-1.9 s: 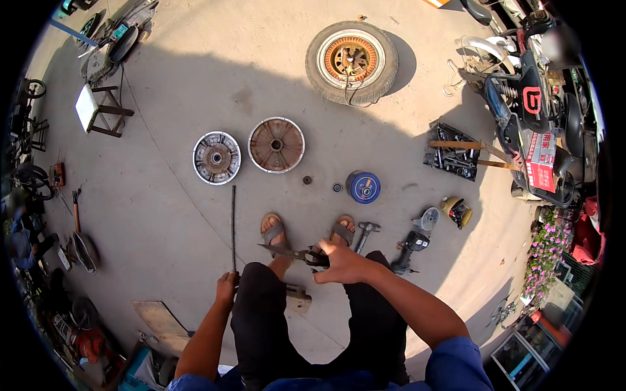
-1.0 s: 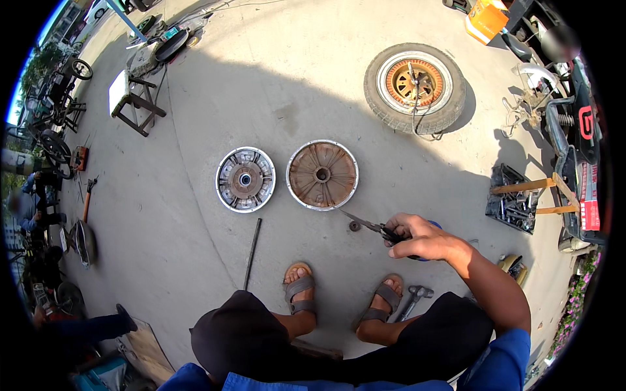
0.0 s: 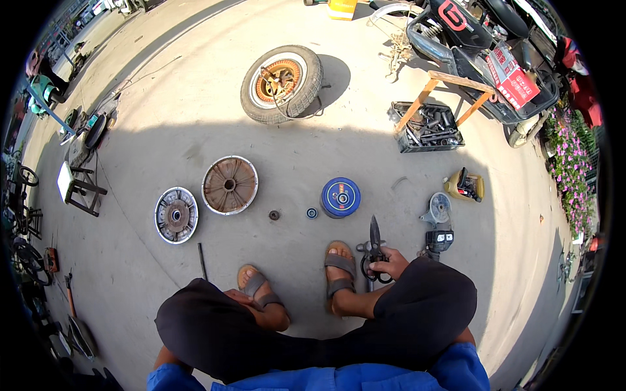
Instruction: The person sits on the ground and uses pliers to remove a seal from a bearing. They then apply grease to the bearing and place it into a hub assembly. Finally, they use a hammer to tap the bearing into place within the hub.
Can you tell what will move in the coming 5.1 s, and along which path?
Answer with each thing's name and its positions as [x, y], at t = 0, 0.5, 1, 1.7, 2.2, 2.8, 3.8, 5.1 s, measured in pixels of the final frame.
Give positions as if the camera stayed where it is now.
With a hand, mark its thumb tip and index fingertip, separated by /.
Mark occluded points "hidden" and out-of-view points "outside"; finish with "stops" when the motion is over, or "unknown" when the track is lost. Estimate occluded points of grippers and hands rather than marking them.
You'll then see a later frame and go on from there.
large black-handled scissors: [376, 254] [355, 255] [366, 246] [350, 202] [342, 190] [258, 173] [281, 167] [292, 131]
steel ball bearing: [343, 198] [343, 198] [343, 198] hidden hidden hidden hidden [256, 133]
left hand: [255, 295]/[262, 302] [254, 293]/[258, 300] [249, 296]/[254, 303] [236, 307]/[241, 315] [242, 303]/[246, 310] [229, 136]/[269, 162] [254, 181]/[252, 197] [203, 140]/[219, 143]
right hand: [371, 264]/[368, 258] [353, 269]/[351, 263] [358, 256]/[355, 253] [345, 205]/[349, 188] [329, 193]/[339, 187] [233, 184]/[244, 172] [304, 129]/[276, 154] [298, 101]/[303, 112]

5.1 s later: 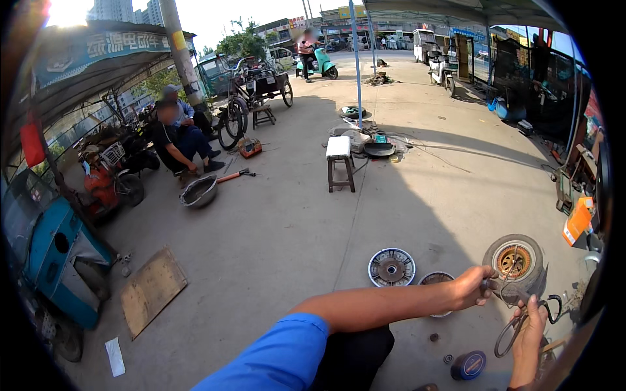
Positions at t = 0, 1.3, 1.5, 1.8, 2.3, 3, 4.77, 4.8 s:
left hand: [493, 269]/[496, 278] [490, 249]/[508, 276] [488, 248]/[507, 281] [489, 248]/[507, 280] [489, 251]/[504, 278] [492, 250]/[503, 279] [487, 244]/[498, 277] [487, 244]/[498, 277]
right hand: [536, 294]/[530, 300] [517, 296]/[511, 300] [515, 299]/[510, 298] [514, 299]/[509, 299] [512, 300]/[509, 300] [515, 294]/[506, 295] [509, 288]/[497, 295] [509, 288]/[497, 295]

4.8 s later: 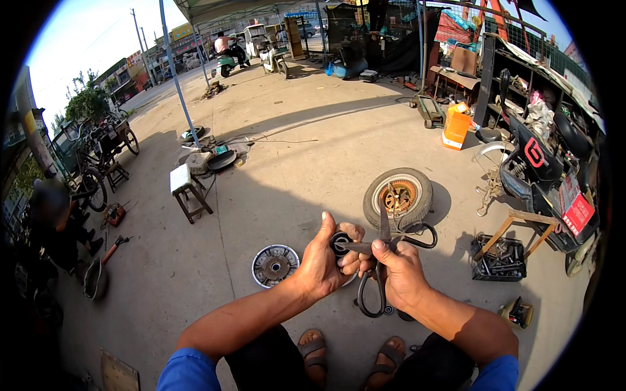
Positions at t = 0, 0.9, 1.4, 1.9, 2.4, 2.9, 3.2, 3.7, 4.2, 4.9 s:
large black-handled scissors: [385, 249] [392, 243] [398, 241] [434, 255] hidden hidden hidden hidden hidden hidden
steel ball bearing: [340, 244] [343, 243] [342, 242] [342, 248] [339, 253] [360, 251] [351, 250] [354, 250] stops
thin bearing seal ring: [340, 244] [351, 251] [356, 249] [353, 255] [351, 260] [371, 257] [362, 254] [366, 255] stops
round blue tin lid with silver underside: [407, 314] [407, 314] [407, 314] [407, 314] [407, 314] [407, 314] [379, 322] [363, 353] [377, 345] [392, 329]
round blue grease tin: [409, 310] [409, 310] [409, 310] [409, 310] [409, 310] [409, 310] [404, 314] [392, 338] [393, 336] [396, 328]
left hand: [321, 212]/[353, 238] [338, 215]/[363, 227] [346, 263]/[358, 228] [349, 271]/[358, 235] [347, 277]/[358, 244] [367, 274]/[379, 242] [359, 274]/[370, 242] [360, 273]/[373, 241] stops
right hand: [375, 242]/[365, 254] [386, 233]/[378, 242] [392, 230]/[382, 242] [428, 244]/[425, 255] [412, 349]/[422, 336] [425, 318]/[440, 294] [416, 318]/[422, 290] [406, 336]/[412, 306] [400, 336]/[409, 307] [398, 338]/[404, 307]

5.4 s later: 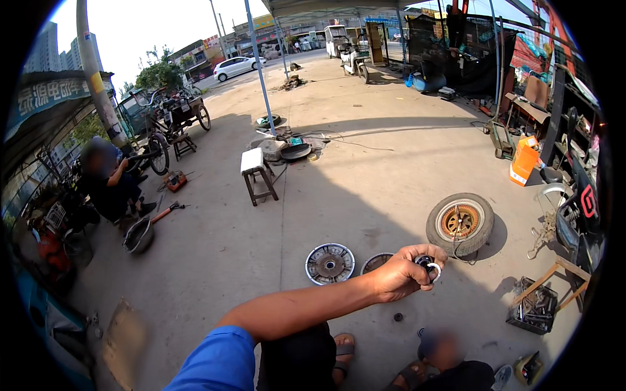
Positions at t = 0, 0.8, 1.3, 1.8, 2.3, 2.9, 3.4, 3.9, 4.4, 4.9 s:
steel ball bearing: [424, 265] [419, 265] [418, 265] [418, 265] [416, 264] [412, 268] [419, 270] [423, 273] [435, 268] [430, 267]
thin bearing seal ring: [432, 273] [427, 272] [428, 272] [427, 272] [424, 273] [419, 276] [427, 279] [434, 278] [470, 269] [487, 279]
round blue tin lid with silver underside: [436, 345] [434, 344] [436, 346] [434, 346] [438, 344] [468, 355] stops
left hand: [425, 285]/[443, 258] [419, 285]/[437, 261] [420, 285]/[437, 262] [420, 285]/[437, 262] [416, 286]/[435, 259] [411, 288]/[428, 265] [422, 290]/[437, 266] [418, 285]/[444, 264] [431, 278]/[449, 260] [426, 258]/[429, 262]
right hand: [421, 363]/[436, 334] [420, 363]/[432, 330] [420, 356]/[434, 338] [420, 359]/[434, 339] [427, 355]/[442, 331] [484, 350]/[486, 357] [451, 290]/[444, 276] [444, 284]/[440, 277] [475, 267]/[471, 266] [490, 279]/[489, 277]

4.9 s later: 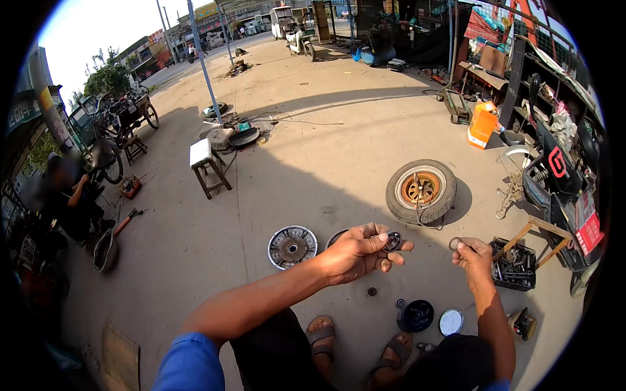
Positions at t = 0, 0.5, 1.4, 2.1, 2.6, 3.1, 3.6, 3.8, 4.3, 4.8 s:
thin bearing seal ring: [456, 244] [424, 318] hidden hidden [426, 312] [454, 248] [425, 237] [418, 241] [420, 243] [412, 250]
left hand: [385, 233]/[389, 237] [381, 232]/[390, 243] [378, 232]/[385, 244] [378, 232]/[386, 244] [379, 236]/[385, 243] [385, 234]/[386, 246] [380, 235]/[387, 242] [381, 237]/[393, 236] [383, 240]/[402, 234] [383, 238]/[400, 236]
right hand: [459, 244]/[457, 242] [422, 317]/[423, 315] [416, 318]/[416, 318] [415, 321]/[414, 320] [425, 313]/[426, 310] [460, 252]/[458, 252] [429, 242]/[432, 240] [424, 248]/[431, 244] [422, 251]/[431, 249] [417, 264]/[421, 256]

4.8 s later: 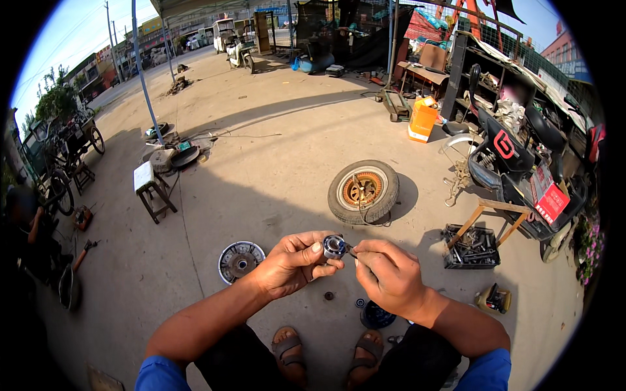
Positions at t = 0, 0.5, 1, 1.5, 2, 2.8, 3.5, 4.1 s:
thin bearing seal ring: [352, 251] [353, 256] [361, 248] [357, 256] [354, 263] [360, 250] [350, 258] [360, 263]
left hand: [319, 243]/[339, 238] [319, 245]/[338, 239] [327, 256]/[341, 238] [327, 259]/[341, 243] [330, 262]/[339, 248] [335, 271]/[328, 249] [330, 266]/[327, 247] [334, 268]/[322, 247]
right hand: [361, 264]/[362, 256] [368, 272]/[366, 262] [374, 254]/[377, 247] [366, 264]/[365, 256] [364, 273]/[362, 262] [364, 259]/[371, 255] [365, 271]/[360, 264] [375, 266]/[373, 261]

